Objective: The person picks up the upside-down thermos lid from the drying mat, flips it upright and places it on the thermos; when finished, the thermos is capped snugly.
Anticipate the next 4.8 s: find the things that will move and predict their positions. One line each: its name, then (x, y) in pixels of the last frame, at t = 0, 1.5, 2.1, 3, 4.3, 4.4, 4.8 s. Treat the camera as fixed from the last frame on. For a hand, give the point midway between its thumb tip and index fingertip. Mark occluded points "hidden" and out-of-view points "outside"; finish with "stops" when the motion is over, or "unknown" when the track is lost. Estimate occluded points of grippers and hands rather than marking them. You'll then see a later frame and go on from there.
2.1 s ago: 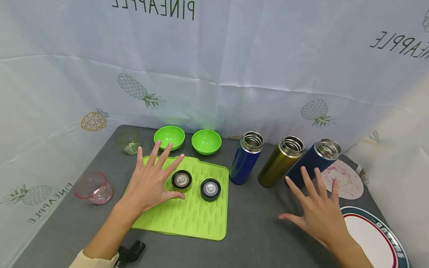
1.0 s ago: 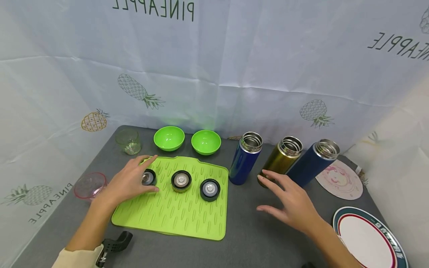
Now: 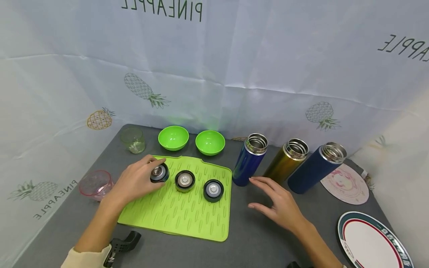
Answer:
glossy blue thermos lid: (159, 173) (220, 178) (222, 180) (222, 178) (223, 175) (223, 175) (221, 177)
left hand: (162, 172) (218, 186) (222, 184) (217, 177) (221, 178) stops
right hand: (250, 196) (230, 181) (230, 184) (230, 185) (231, 180) (230, 181) (227, 187)

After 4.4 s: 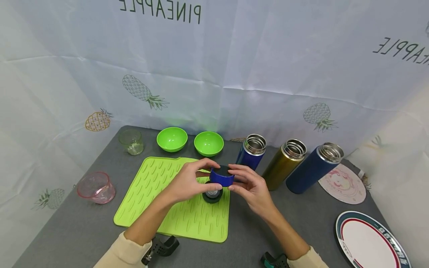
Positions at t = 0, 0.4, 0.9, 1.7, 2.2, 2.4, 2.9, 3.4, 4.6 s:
glossy blue thermos lid: (222, 176) (220, 178) (211, 172) (207, 171) (207, 169) (208, 167) (209, 144) (226, 143) (230, 146)
glossy blue thermos: (249, 159) (249, 159) (249, 159) (249, 159) (248, 161) (245, 160) (241, 160) (240, 166) (240, 166)
left hand: (220, 179) (220, 182) (211, 177) (206, 177) (207, 174) (208, 171) (208, 150) (223, 149) (227, 152)
right hand: (229, 182) (226, 187) (243, 176) (253, 162) (250, 161) (247, 160) (243, 158) (239, 163) (239, 164)

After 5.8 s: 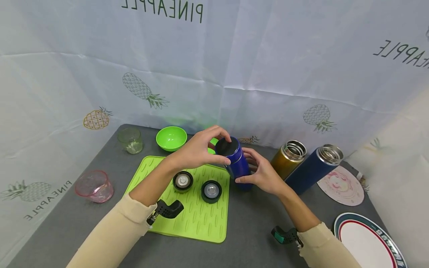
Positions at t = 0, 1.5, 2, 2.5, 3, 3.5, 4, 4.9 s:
glossy blue thermos lid: (228, 149) (225, 151) (225, 152) (224, 150) (225, 149) (228, 151) (229, 150) (256, 142)
glossy blue thermos: (239, 167) (237, 168) (237, 168) (236, 167) (236, 167) (238, 168) (238, 168) (247, 161)
left hand: (230, 152) (231, 155) (231, 158) (232, 155) (234, 152) (233, 160) (235, 158) (186, 163)
right hand: (237, 165) (236, 166) (236, 166) (235, 166) (235, 165) (237, 167) (238, 165) (249, 161)

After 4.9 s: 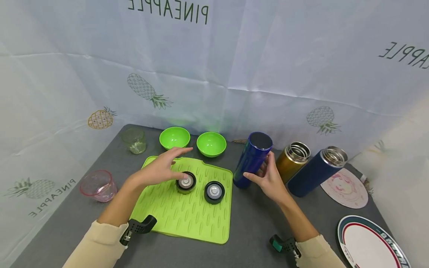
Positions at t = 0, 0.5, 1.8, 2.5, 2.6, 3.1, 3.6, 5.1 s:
gold thermos lid: (186, 182) (186, 182) (217, 171) (232, 179) (232, 178) (231, 178) (234, 174) (235, 174)
left hand: (189, 163) (186, 179) (218, 174) (233, 181) (233, 179) (228, 175) (229, 174) (233, 182)
right hand: (252, 162) (253, 161) (261, 176) (240, 185) (241, 185) (241, 186) (248, 179) (243, 183)

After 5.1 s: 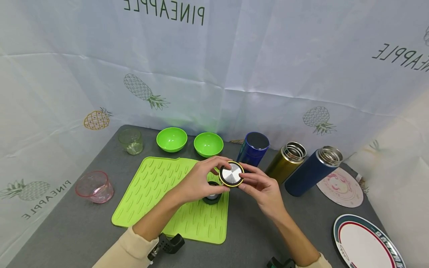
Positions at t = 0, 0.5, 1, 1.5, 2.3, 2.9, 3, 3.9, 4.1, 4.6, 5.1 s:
gold thermos lid: (231, 174) (228, 176) (223, 172) (222, 173) (222, 172) (232, 168) (236, 169) (265, 172) (266, 175) stops
gold thermos: (284, 165) (284, 165) (284, 165) (284, 165) (280, 169) (280, 179) (278, 183) (273, 189) stops
left hand: (230, 182) (231, 183) (225, 179) (224, 180) (224, 179) (233, 177) (236, 178) (267, 183) (268, 186) (262, 187) (262, 188)
right hand: (240, 183) (238, 185) (280, 172) (298, 163) (285, 169) (285, 179) (282, 183) (274, 190) stops

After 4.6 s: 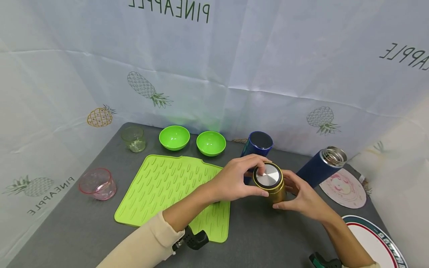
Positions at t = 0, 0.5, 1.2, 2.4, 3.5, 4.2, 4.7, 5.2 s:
left hand: (265, 188) (265, 188) (277, 186) (274, 190) (276, 187) (275, 186) stops

